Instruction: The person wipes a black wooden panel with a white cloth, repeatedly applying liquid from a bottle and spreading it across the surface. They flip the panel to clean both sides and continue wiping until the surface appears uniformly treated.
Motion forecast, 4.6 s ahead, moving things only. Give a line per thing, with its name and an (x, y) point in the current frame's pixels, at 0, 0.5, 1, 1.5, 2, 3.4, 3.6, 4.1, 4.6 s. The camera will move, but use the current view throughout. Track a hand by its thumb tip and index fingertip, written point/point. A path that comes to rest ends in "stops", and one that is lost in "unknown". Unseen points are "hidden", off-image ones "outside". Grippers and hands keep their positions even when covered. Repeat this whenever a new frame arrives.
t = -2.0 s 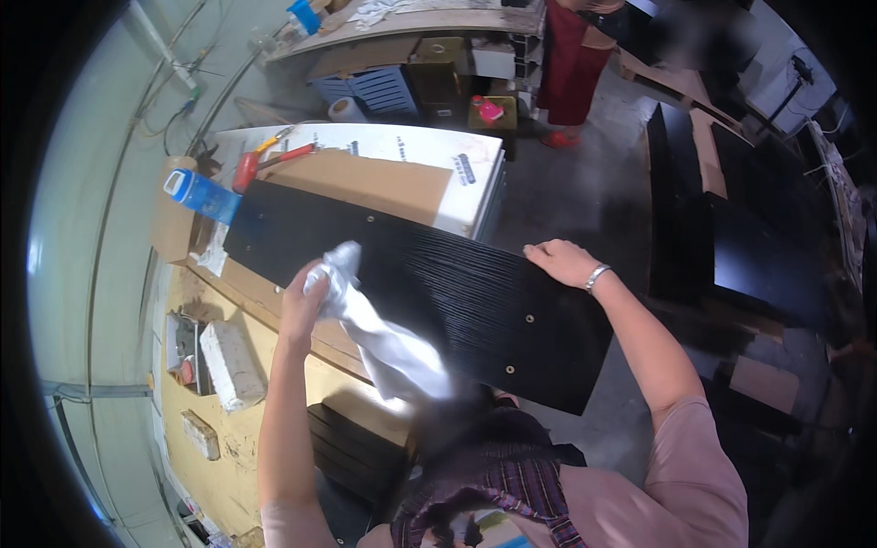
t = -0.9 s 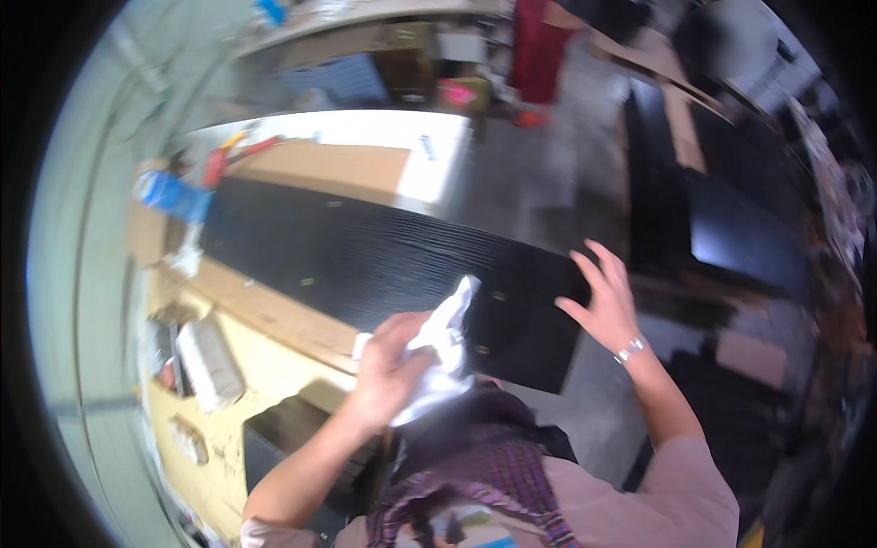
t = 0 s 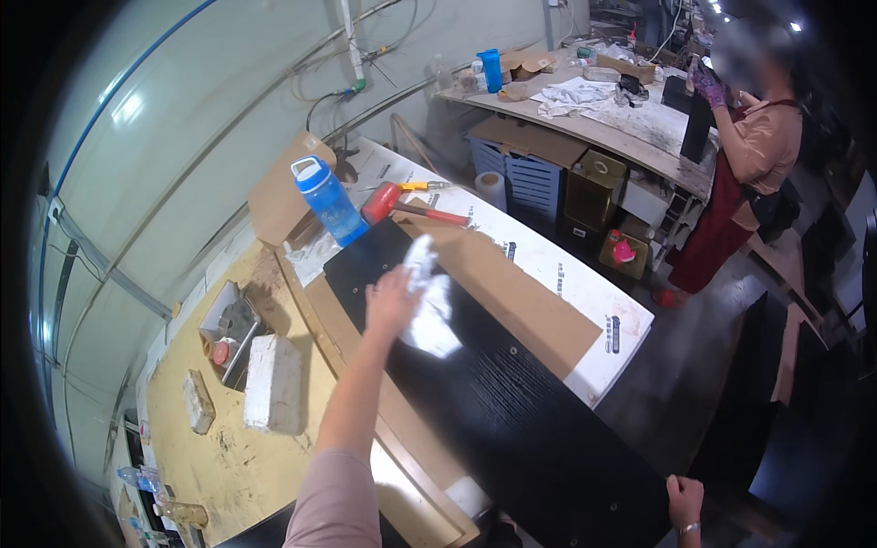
white cloth: (426, 301) (319, 312) (395, 342) (274, 437) outside outside outside hidden hidden
left hand: (421, 292)/(408, 270) (311, 310)/(307, 296) (393, 377)/(400, 351) (250, 441)/(247, 406) outside outside outside unknown
right hand: (670, 477)/(672, 488) (655, 479)/(655, 482) (667, 473)/(664, 472) (678, 481)/(664, 480) (662, 438)/(671, 416) outside outside unknown

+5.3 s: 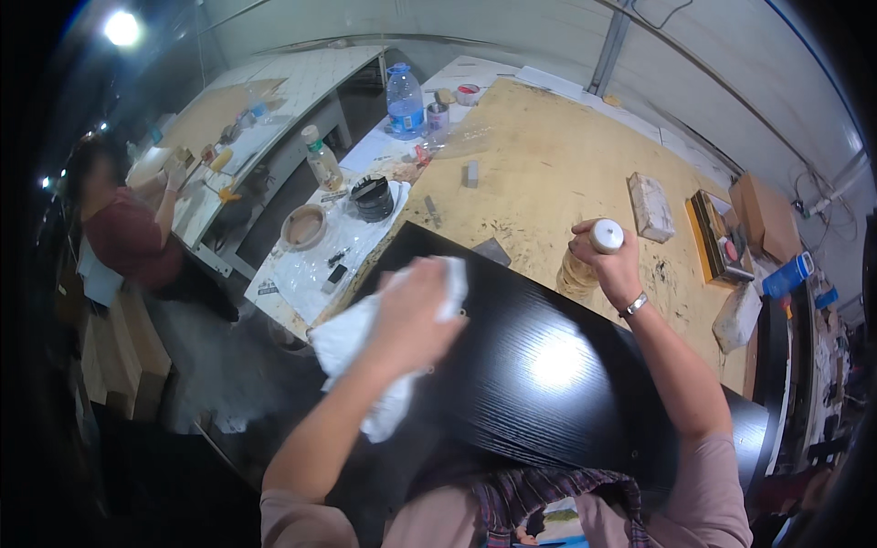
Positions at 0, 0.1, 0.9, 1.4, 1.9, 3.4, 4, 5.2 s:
white cloth: (377, 345) (348, 349) (412, 344) (456, 339) (464, 342) (310, 338) (410, 369) (371, 394)
white-capped bottle of yellowish liquid: (586, 260) (589, 271) (558, 261) (583, 285) (572, 244) (576, 263) stops
left hand: (457, 322)/(440, 264) (388, 303)/(380, 264) unknown
right hand: (572, 249)/(576, 236) (575, 257)/(582, 248) (544, 248)/(549, 246) (543, 294)/(541, 279) (522, 276)/(526, 264) (575, 325)/(596, 341) stops

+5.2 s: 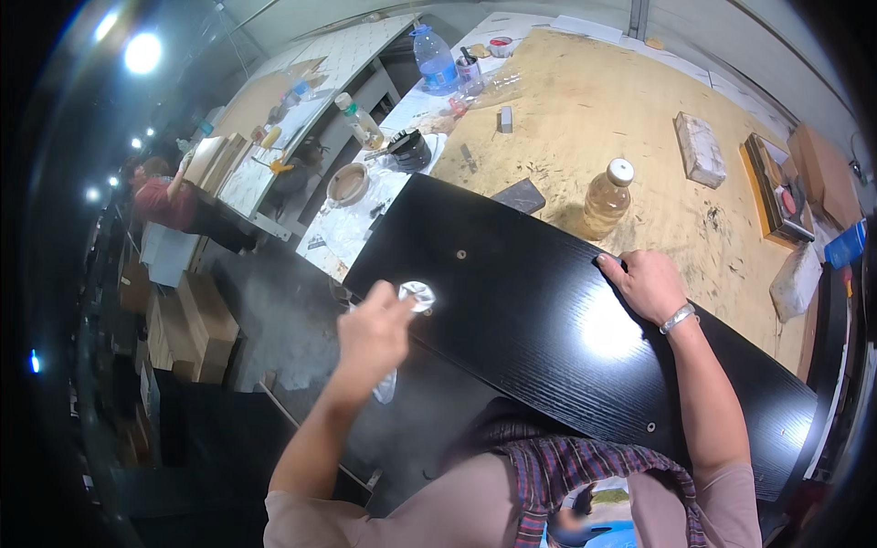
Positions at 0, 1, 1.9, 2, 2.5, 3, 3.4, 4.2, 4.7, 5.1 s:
white cloth: (388, 329) (512, 425) (398, 275) (406, 265) (423, 267) (478, 270) (515, 281) (350, 360) (485, 309) (496, 327)
white-capped bottle of yellowish liquid: (606, 200) (606, 200) (606, 200) (606, 200) (606, 200) (606, 200) (606, 200) (599, 200) (589, 207) (589, 205)
left hand: (394, 299)/(399, 293) (555, 421)/(554, 420) (488, 242)/(490, 204) (506, 249)/(504, 211) (513, 253)/(515, 234) (560, 284)/(571, 274) (496, 282)/(498, 259) (312, 350)/(328, 323) (465, 244)/(486, 233) (495, 279)/(508, 261)
right hand: (599, 260)/(628, 279) (594, 251)/(624, 273) (599, 247)/(619, 279) (598, 249)/(618, 279) (600, 250)/(619, 281) (599, 251)/(592, 244) (579, 247)/(573, 232) (586, 192)/(596, 178) (552, 225)/(547, 211) (543, 241)/(540, 230)

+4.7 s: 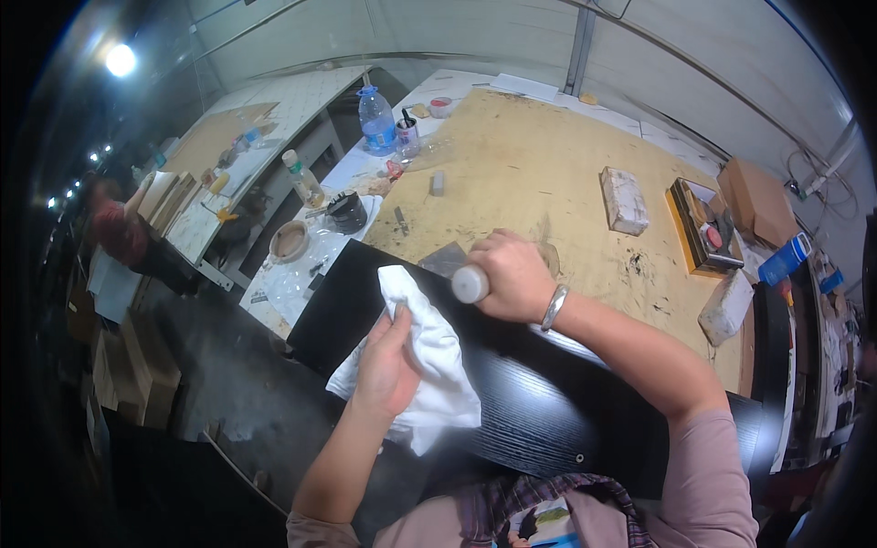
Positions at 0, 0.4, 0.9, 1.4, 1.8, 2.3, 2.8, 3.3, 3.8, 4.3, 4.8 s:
white cloth: (418, 363) (429, 378) (428, 377) (434, 378) (349, 361) (310, 304) (394, 293) (319, 315) (316, 327) (366, 366) (396, 438)
white-capped bottle of yellowish liquid: (510, 270) (509, 269) (514, 251) (520, 243) (498, 243) (531, 272) stops
left hand: (399, 306)/(417, 296) (426, 336)/(437, 320) (420, 341)/(430, 316) (423, 342)/(434, 318) (308, 330)/(319, 304) (398, 318)/(385, 282) (470, 346)/(470, 303) (365, 333)/(368, 307) (375, 332)/(377, 312) (451, 403)/(448, 387) (423, 436)/(432, 421)
right hand: (477, 287)/(473, 275) (469, 301)/(466, 292) (460, 292)/(467, 283) (463, 285)/(472, 275) (479, 246)/(487, 235) (535, 278)/(545, 259) (544, 332)/(569, 348) (544, 330)/(570, 347) (544, 329)/(570, 346) stops

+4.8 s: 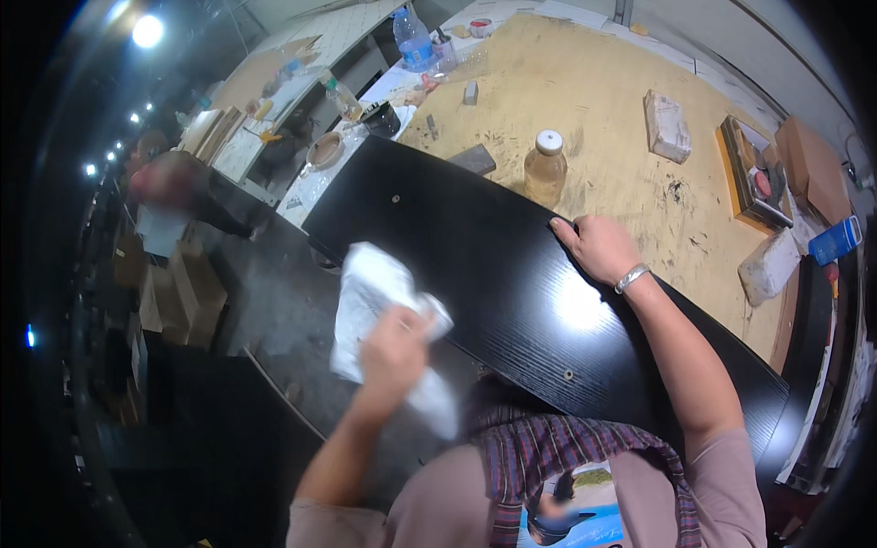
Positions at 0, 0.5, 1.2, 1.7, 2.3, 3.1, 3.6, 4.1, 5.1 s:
white cloth: (384, 322) (408, 339) (571, 297) (617, 329) (653, 357) (761, 398) (759, 394) (756, 367) (635, 259)
left hand: (412, 324)/(422, 309) (428, 344)/(442, 327) (587, 402)/(629, 364) (601, 423)/(654, 396) (616, 434)/(669, 418) (731, 442)/(755, 439) (734, 428)/(755, 431) (741, 397)/(754, 394) (634, 299)/(656, 284)
right hand: (552, 224)/(583, 249) (549, 223)/(582, 246) (716, 306)/(714, 332) (709, 297)/(705, 329) (745, 462)/(748, 459) (744, 467)/(743, 456) (742, 469)/(745, 453) (745, 470)/(752, 450) (742, 477)/(745, 452)

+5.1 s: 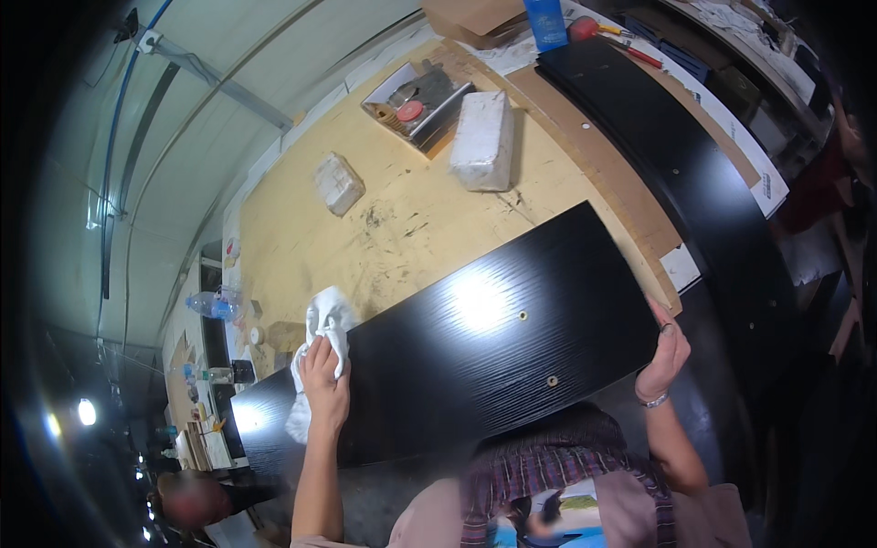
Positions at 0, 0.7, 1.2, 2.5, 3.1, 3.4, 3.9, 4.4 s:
white cloth: (319, 349) (337, 349) (337, 346) (537, 334) (551, 326) (554, 325) (271, 469) (349, 466)
left hand: (359, 358)/(359, 334) (364, 364)/(367, 339) (369, 353)/(375, 332) (562, 424)/(587, 404) (590, 400)/(620, 369) (600, 388)/(629, 353) (301, 478)/(292, 467) (391, 471)/(397, 450)
right hand: (672, 325)/(651, 296) (635, 239)/(640, 221) (586, 207)/(612, 214) (573, 204)/(596, 213) (572, 209)/(591, 218) (570, 205)/(588, 214) (583, 197)/(600, 181) (381, 311)/(419, 303)

